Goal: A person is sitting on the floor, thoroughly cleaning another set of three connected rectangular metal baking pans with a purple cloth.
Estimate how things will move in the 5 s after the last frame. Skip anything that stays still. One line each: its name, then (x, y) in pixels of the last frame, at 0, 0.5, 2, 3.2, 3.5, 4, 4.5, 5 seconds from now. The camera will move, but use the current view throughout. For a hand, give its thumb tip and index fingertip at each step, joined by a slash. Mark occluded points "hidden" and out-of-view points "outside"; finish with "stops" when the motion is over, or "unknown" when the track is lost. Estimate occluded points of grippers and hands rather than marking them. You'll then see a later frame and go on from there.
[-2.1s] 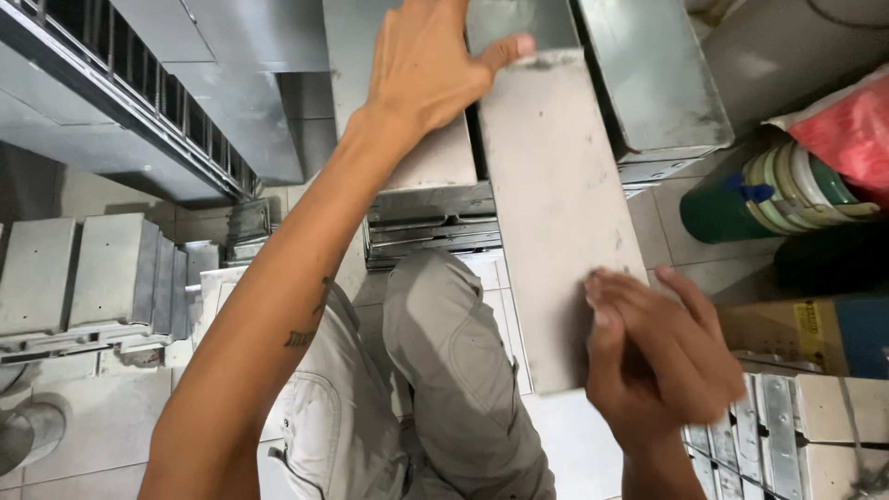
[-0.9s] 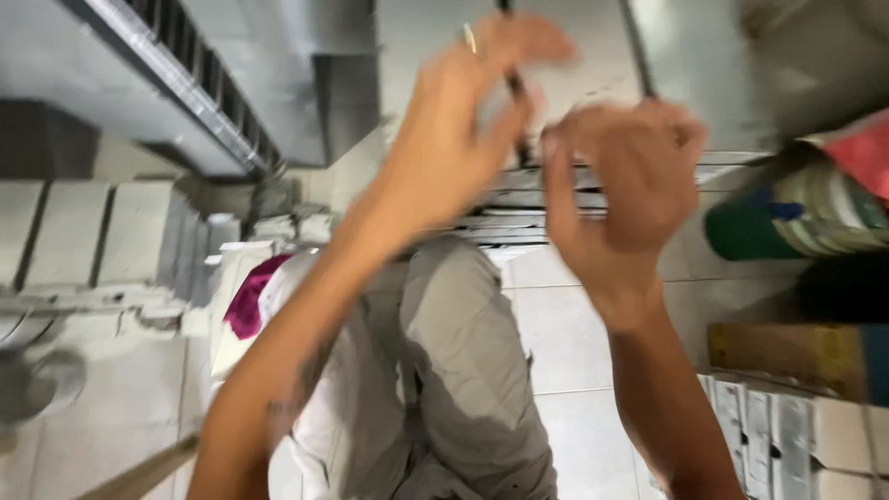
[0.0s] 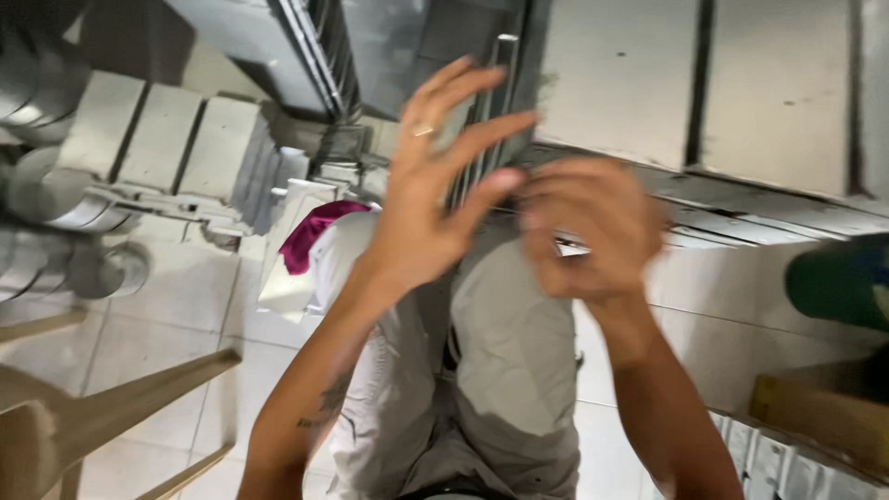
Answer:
purple cloth: (314, 231) (330, 215) (390, 164) (410, 136) (417, 130) (421, 162) (437, 171) (377, 167)
flat rectangular metal pan lid: (288, 264) (288, 264) (299, 223) (392, 202) (380, 199) (332, 174) (371, 191) (355, 189)
left hand: (510, 183)/(527, 130) (316, 224)/(320, 213) (310, 274)/(282, 233) (368, 217)/(408, 233) (368, 230)/(394, 215) (347, 197)/(303, 163) (390, 230)/(353, 181) (348, 202)/(335, 176)
right hand: (544, 208)/(527, 228) (359, 195)/(358, 206) (406, 144)/(402, 172) (377, 223)/(379, 185) (392, 193)/(393, 166) (447, 188)/(442, 179) (424, 178)/(435, 166) (388, 223)/(373, 209)

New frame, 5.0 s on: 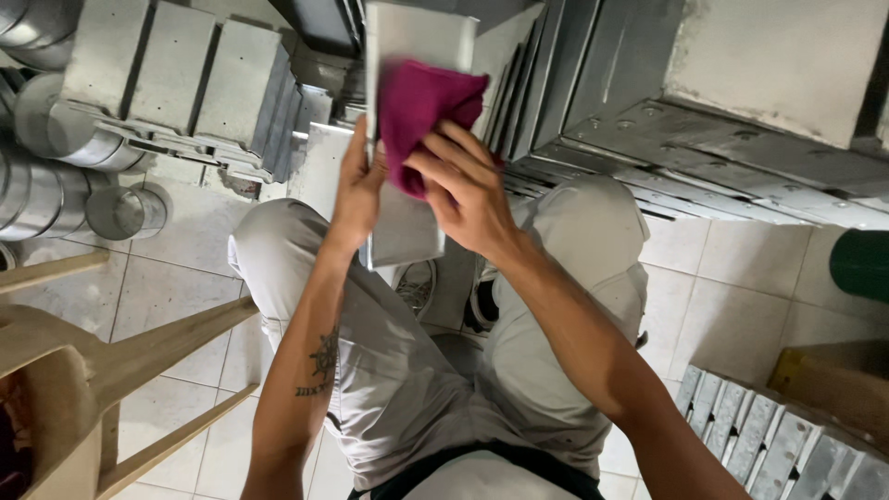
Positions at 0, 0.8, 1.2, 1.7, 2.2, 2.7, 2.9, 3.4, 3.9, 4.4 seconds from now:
purple cloth: (424, 108) (442, 74) (391, 161) (460, 145) (435, 175) (427, 97) (428, 94) (436, 102) (462, 158) (414, 95)
flat rectangular metal pan lid: (414, 139) (426, 167) (314, 98) (302, 101) (391, 132) (432, 190) (436, 202) (428, 197) (410, 168) (425, 184)
left hand: (387, 149)/(371, 117) (418, 164)/(416, 128) (315, 120)/(274, 105) (279, 123)/(251, 113) (399, 125)/(354, 70) (409, 161)/(456, 156) (438, 163)/(454, 156) (403, 162)/(442, 163) (387, 142)/(427, 139) (400, 151)/(450, 155)
right hand: (433, 176)/(417, 159) (426, 151)/(423, 135) (399, 222)/(383, 218) (492, 141)/(488, 125) (418, 189)/(421, 146) (434, 166)/(424, 113) (433, 162)/(427, 110) (456, 144)/(443, 99) (464, 165)/(453, 141) (425, 176)/(410, 132)

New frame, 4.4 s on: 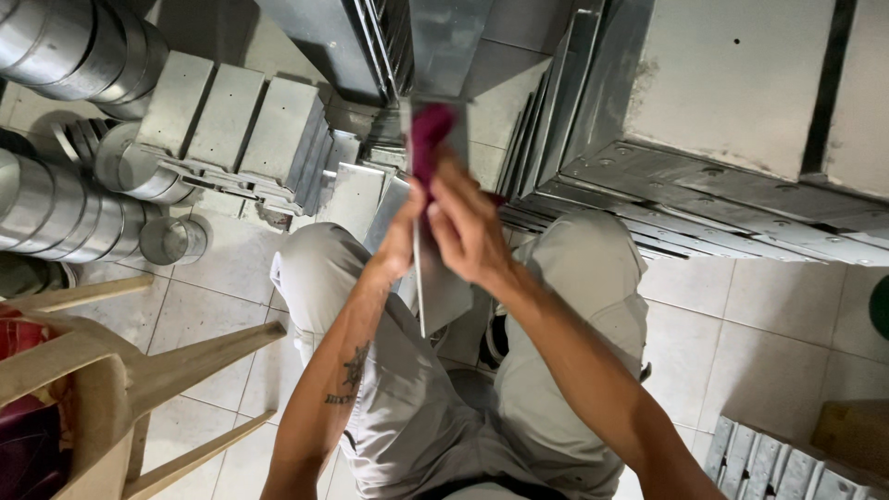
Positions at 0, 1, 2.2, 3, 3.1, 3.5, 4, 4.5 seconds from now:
purple cloth: (429, 139) (431, 224) (431, 222) (414, 250) (410, 261) (421, 253) (471, 223) (464, 153)
flat rectangular metal pan lid: (438, 215) (392, 176) (353, 168) (368, 145) (379, 143) (340, 154) (390, 170) (442, 205)
left hand: (416, 186)/(462, 191) (359, 165)/(421, 150) (327, 174)/(364, 135) (374, 160)/(344, 123) (376, 161)/(363, 126) (308, 161)/(361, 137) (364, 162)/(413, 156) (418, 195)/(461, 203)
right hand: (437, 208)/(425, 169) (441, 234)/(438, 224) (435, 223)/(421, 206) (410, 245)/(413, 230) (409, 245)/(410, 237) (437, 257)/(443, 259) (476, 205)/(477, 198) (464, 177)/(474, 160)

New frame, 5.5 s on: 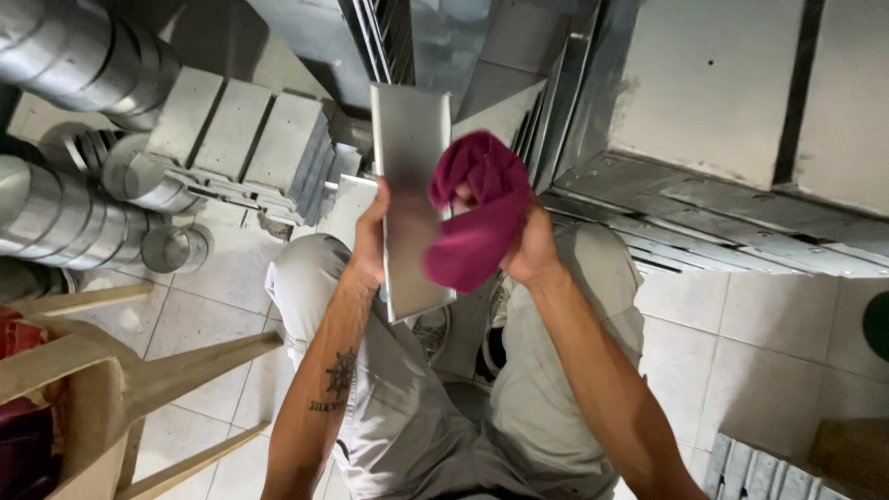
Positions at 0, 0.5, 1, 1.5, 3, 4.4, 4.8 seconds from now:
purple cloth: (479, 208) (461, 196) (412, 191) (473, 135) (428, 274) (418, 269) (424, 170)
flat rectangular metal pan lid: (413, 201) (410, 197) (415, 193) (438, 240) (329, 169) (393, 162) (435, 201)
left hand: (379, 185)/(426, 190) (379, 191)/(428, 201) (392, 192)/(439, 185) (436, 222)/(460, 209) (292, 184)/(357, 148) (399, 182)/(376, 148) (416, 182)/(463, 191)
right hand: (506, 196)/(488, 176) (472, 199)/(477, 200) (408, 245)/(402, 216) (460, 174)/(469, 128) (420, 262)/(400, 254) (414, 241)/(420, 227) (420, 237)/(413, 203)

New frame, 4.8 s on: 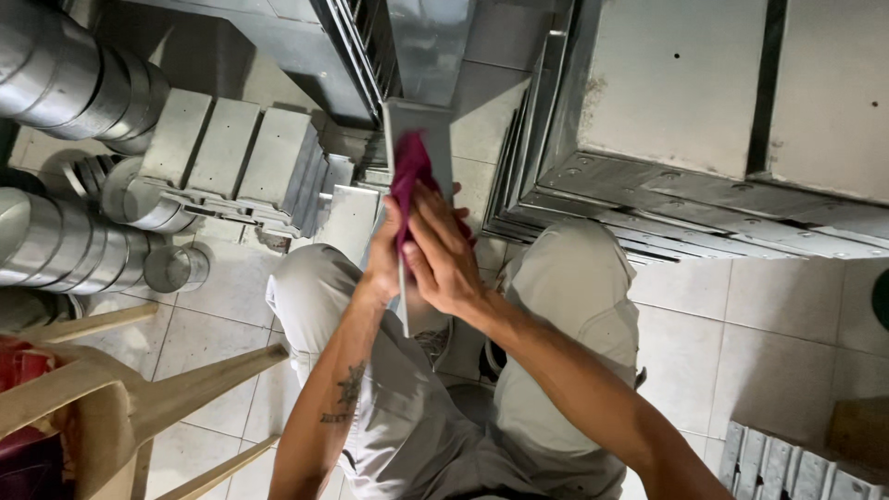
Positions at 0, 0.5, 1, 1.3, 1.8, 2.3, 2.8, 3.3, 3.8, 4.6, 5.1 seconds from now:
purple cloth: (410, 178) (435, 157) (370, 221) (381, 221) (394, 195) (417, 182) (421, 181) (433, 170) (449, 258) (428, 164) (442, 186)
flat rectangular metal pan lid: (421, 208) (430, 241) (370, 185) (356, 179) (366, 188) (394, 195) (411, 211) (412, 213) (402, 191) (426, 268) (444, 277)
left hand: (400, 191)/(449, 197) (440, 224)/(465, 211) (358, 202)/(413, 185) (336, 203)/(385, 175) (344, 211)/(390, 184) (370, 204)/(417, 186) (387, 214)/(432, 206) (411, 216)/(422, 195) (383, 194)/(333, 162) (386, 211)/(443, 204) (416, 209)/(460, 229)
right hand: (410, 245)/(401, 212) (434, 210)/(432, 161) (382, 289)/(363, 262) (384, 266)/(373, 222) (383, 252)/(376, 207) (406, 232)/(409, 186) (408, 234)/(408, 189) (415, 230)/(415, 187) (435, 200)/(427, 201) (408, 232)/(409, 190) (447, 198)/(436, 170)

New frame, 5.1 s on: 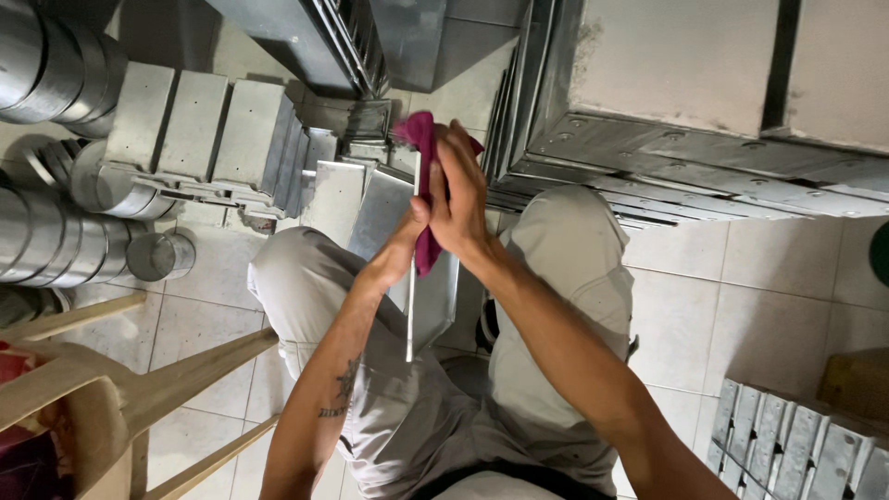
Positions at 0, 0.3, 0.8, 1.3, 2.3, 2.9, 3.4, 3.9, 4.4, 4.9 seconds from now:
purple cloth: (424, 160) (381, 179) (356, 202) (402, 201) (366, 189) (412, 236) (393, 239) (417, 210) (412, 205) (404, 197)
flat rectangular metal pan lid: (431, 257) (365, 200) (308, 182) (286, 185) (332, 186) (347, 187) (377, 198) (411, 237) (413, 235) (387, 214)
left hand: (396, 187)/(446, 205) (324, 173)/(353, 170) (259, 182)/(316, 144) (204, 203)/(264, 134) (299, 183)/(352, 157) (319, 163)/(307, 166) (362, 183)/(382, 163) (381, 180)/(428, 193) (372, 170)/(421, 181) (350, 162)/(401, 172)
right hand: (430, 172)/(416, 142) (385, 240)/(372, 228) (370, 252)/(352, 248) (419, 213)/(400, 205) (393, 226)/(372, 208) (400, 208)/(396, 191) (388, 228)/(377, 183) (409, 196)/(400, 153) (407, 196)/(399, 153) (404, 198)/(394, 164)

